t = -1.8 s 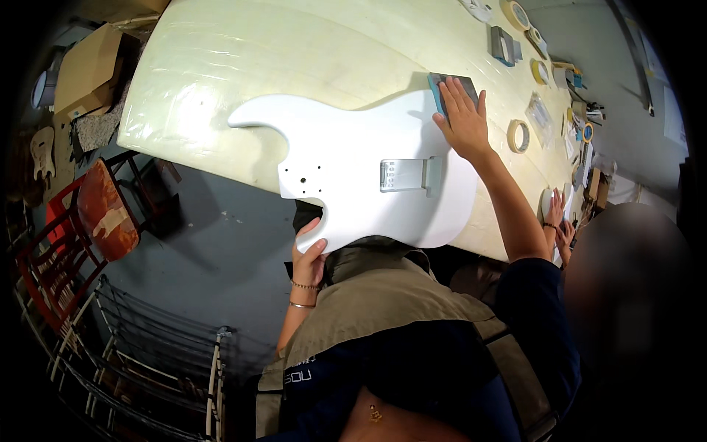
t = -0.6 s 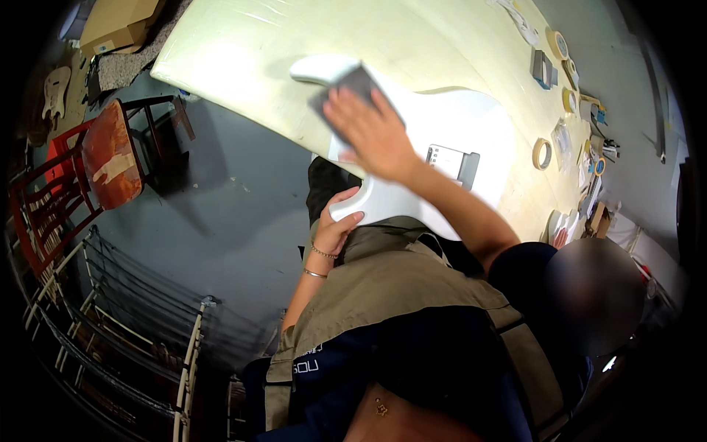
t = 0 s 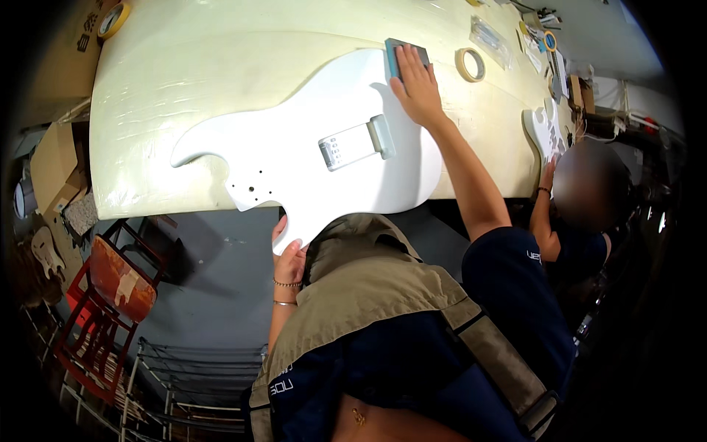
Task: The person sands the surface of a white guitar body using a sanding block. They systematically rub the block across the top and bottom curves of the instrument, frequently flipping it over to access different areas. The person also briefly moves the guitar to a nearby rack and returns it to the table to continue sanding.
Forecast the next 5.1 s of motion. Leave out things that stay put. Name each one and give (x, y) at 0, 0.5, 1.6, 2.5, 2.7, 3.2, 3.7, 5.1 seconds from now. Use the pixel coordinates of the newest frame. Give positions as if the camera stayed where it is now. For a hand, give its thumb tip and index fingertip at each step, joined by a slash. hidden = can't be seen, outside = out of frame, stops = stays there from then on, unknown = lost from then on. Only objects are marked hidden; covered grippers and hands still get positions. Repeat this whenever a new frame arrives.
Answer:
white guitar body: (326, 144) (306, 149) (305, 145) (319, 146) (319, 143) (321, 141) (329, 141) (318, 144)
gray and blue sanding block: (408, 62) (400, 132) (403, 160) (342, 197) (439, 157) (308, 189) (259, 150) (326, 194)
left hand: (295, 242)/(285, 218) (274, 249)/(267, 226) (272, 241)/(265, 217) (285, 234)/(277, 208) (286, 237)/(278, 209) (270, 238)/(292, 224) (273, 232)/(296, 221) (257, 233)/(283, 216)
right hand: (376, 89)/(383, 53) (392, 166)/(385, 128) (384, 194)/(396, 154) (325, 235)/(324, 199) (424, 180)/(436, 152) (299, 230)/(282, 195) (257, 196)/(230, 161) (317, 242)/(309, 205)

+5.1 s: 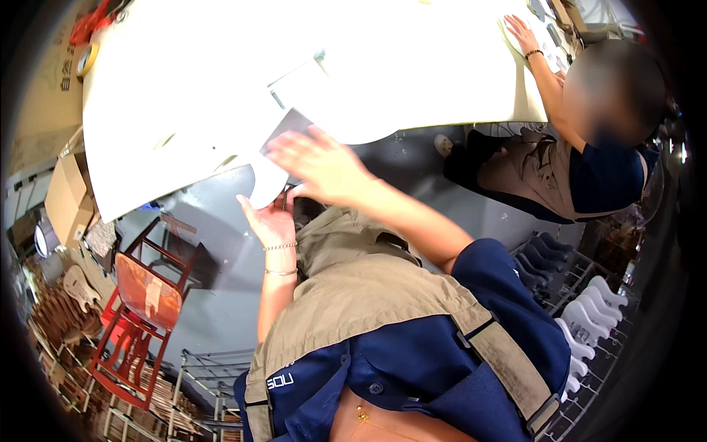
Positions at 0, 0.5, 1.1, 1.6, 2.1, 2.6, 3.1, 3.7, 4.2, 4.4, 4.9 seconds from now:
white guitar body: (282, 99) (261, 116) (296, 47) (460, 109) (493, 275) (478, 319) (488, 293) (489, 286) (482, 297) (480, 305) (479, 310)
gray and blue sanding block: (293, 141) (336, 31) outside stops
white wire hook: hidden hidden hidden hidden hidden hidden hidden (487, 332) (501, 344) (506, 348) (506, 349)
left hand: (236, 197)/(264, 179) (235, 200)/(242, 187) (269, 196)/(208, 108) outside (549, 266)/(575, 240) (495, 333)/(507, 328) (495, 300)/(502, 299) (495, 291)/(502, 292) (490, 299)/(496, 299) (489, 307)/(494, 307) (490, 311)/(494, 313)
right hand: (297, 195)/(275, 154) (348, 62)/(323, 38) (290, 113)/(296, 49) (437, 106)/(513, 87) (471, 335)/(501, 330) (437, 336)/(437, 332) (453, 323)/(447, 319) (475, 322)/(469, 326) (479, 326)/(475, 324) stops

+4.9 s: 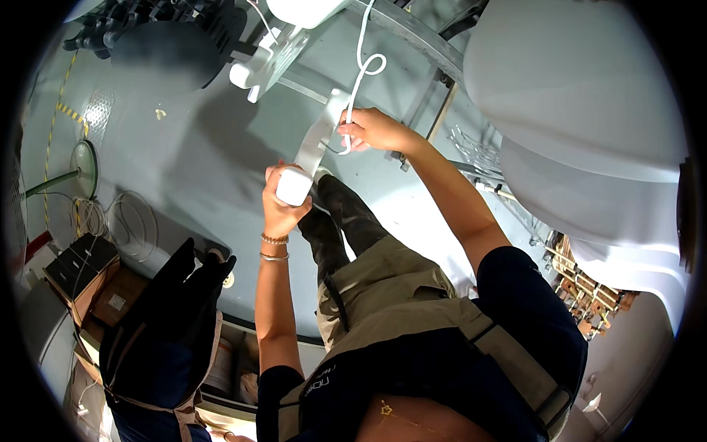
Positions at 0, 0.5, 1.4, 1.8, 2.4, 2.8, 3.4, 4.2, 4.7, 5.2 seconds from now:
white guitar body: (316, 144) (325, 137) (335, 81) (335, 81) (335, 81) (335, 81) (335, 81) hidden hidden hidden
white guitar body: (272, 61) (272, 61) (284, 60) (279, 77) (245, 136) (268, 251) (322, 368) (331, 402) (318, 390) (319, 395)
white wire hook: (362, 75) (353, 63) (350, 40) (350, 40) (350, 40) (350, 40) hidden hidden hidden hidden
pinkish-white wire hook: (261, 18) (261, 18) (221, 17) (205, 28) (207, 44) (140, 74) hidden hidden hidden hidden
left hand: (308, 197)/(302, 177) (322, 176)/(317, 153) (264, 102)/(221, 91) (284, 90)/(276, 74) (248, 164)/(236, 150) (287, 343)/(266, 343) outside outside (377, 428)/(378, 419) (367, 424)/(369, 424)
right hand: (341, 127)/(342, 132) (333, 110)/(343, 105) (275, 29)/(280, 31) (290, 34)/(291, 38) (295, 40)/(298, 40) (293, 140)/(299, 134) (299, 344)/(290, 341) (267, 416)/(276, 400) (280, 418)/(272, 402) (291, 421)/(278, 421)

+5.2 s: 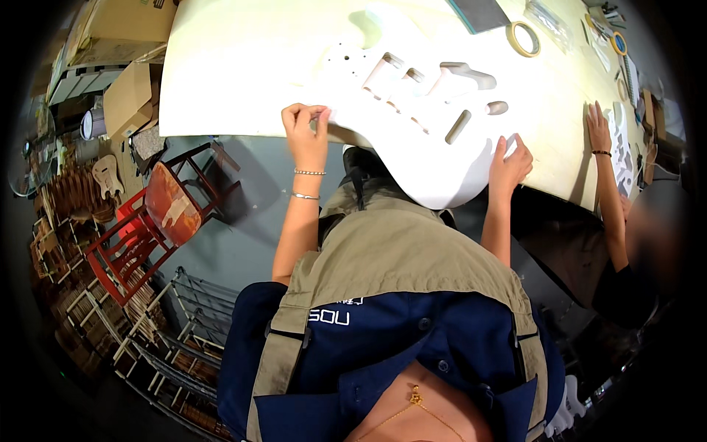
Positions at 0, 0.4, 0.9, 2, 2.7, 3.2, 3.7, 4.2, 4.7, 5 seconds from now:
white guitar body: (414, 110) (415, 113) (415, 110) (417, 111) (411, 110) (406, 106) (409, 88) (410, 92) (408, 102) (403, 100)
gray and blue sanding block: (478, 13) (478, 13) (478, 13) (478, 13) (441, 52) (410, 59) (365, 14) (430, 20) (518, 75) (500, 97)
left hand: (328, 111)/(321, 109) (339, 114)/(332, 115) (334, 111)/(328, 111) (342, 122)/(334, 101) (285, 71)/(282, 69) (289, 68)/(294, 70) (288, 72)/(292, 68) (280, 78)/(285, 70) (274, 77)/(278, 70) (273, 77)/(277, 70)
right hand: (499, 139)/(516, 135) (487, 137)/(510, 130) (486, 136)/(510, 129) (485, 107)/(501, 91) (426, 83)/(420, 31) (383, 93)/(377, 44) (346, 56)/(343, 11) (399, 28)/outside (472, 69)/(494, 43) (457, 115)/(474, 77)

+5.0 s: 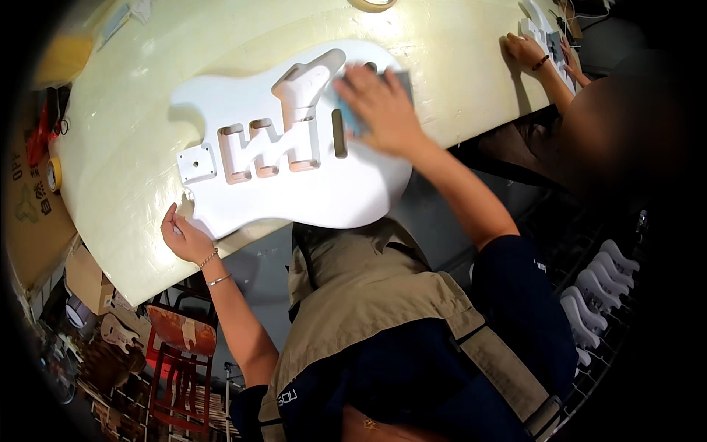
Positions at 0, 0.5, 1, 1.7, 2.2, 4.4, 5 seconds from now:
gray and blue sanding block: (373, 102) (353, 141) (396, 126) (364, 117) (432, 41) (414, 60) (414, 60)
folded gray sandpaper piece: hidden hidden hidden hidden hidden (380, 150) (330, 131)
left hand: (175, 217)/(174, 206) (174, 217)/(172, 206) (175, 218)/(173, 208) (174, 226)/(172, 216) (172, 227)/(172, 219) (322, 138)/(325, 103) (320, 198)/(297, 162)
right hand: (346, 137)/(336, 89) (321, 174)/(313, 121) (369, 155)/(355, 110) (329, 152)/(329, 99) (413, 62)/(443, 25) (368, 159)/(375, 135) (320, 144)/(325, 112)

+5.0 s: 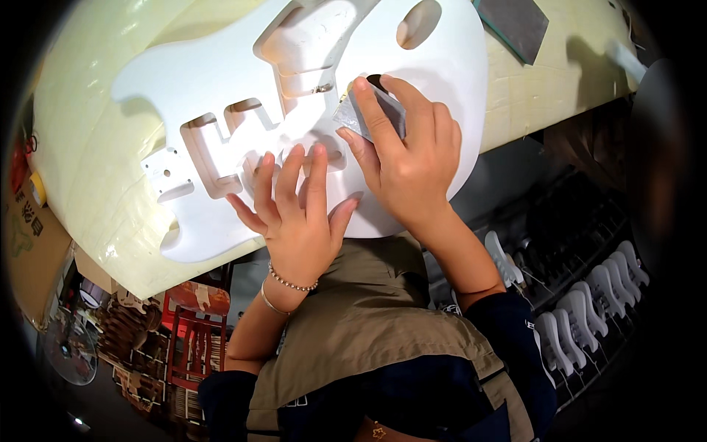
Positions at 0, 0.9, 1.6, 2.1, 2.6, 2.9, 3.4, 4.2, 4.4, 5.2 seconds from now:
white guitar body: (309, 122) (304, 125) (305, 125) (306, 124) (308, 121) (306, 123) (305, 130) (300, 102) (303, 95) (280, 85)
gray and blue sanding block: (513, 27) (513, 27) (513, 27) (513, 27) (521, 9) (388, 103) (452, 69) (290, 209) (429, 179) (459, 185)
folded gray sandpaper piece: (370, 113) (372, 92) (363, 112) hidden hidden hidden hidden hidden hidden hidden

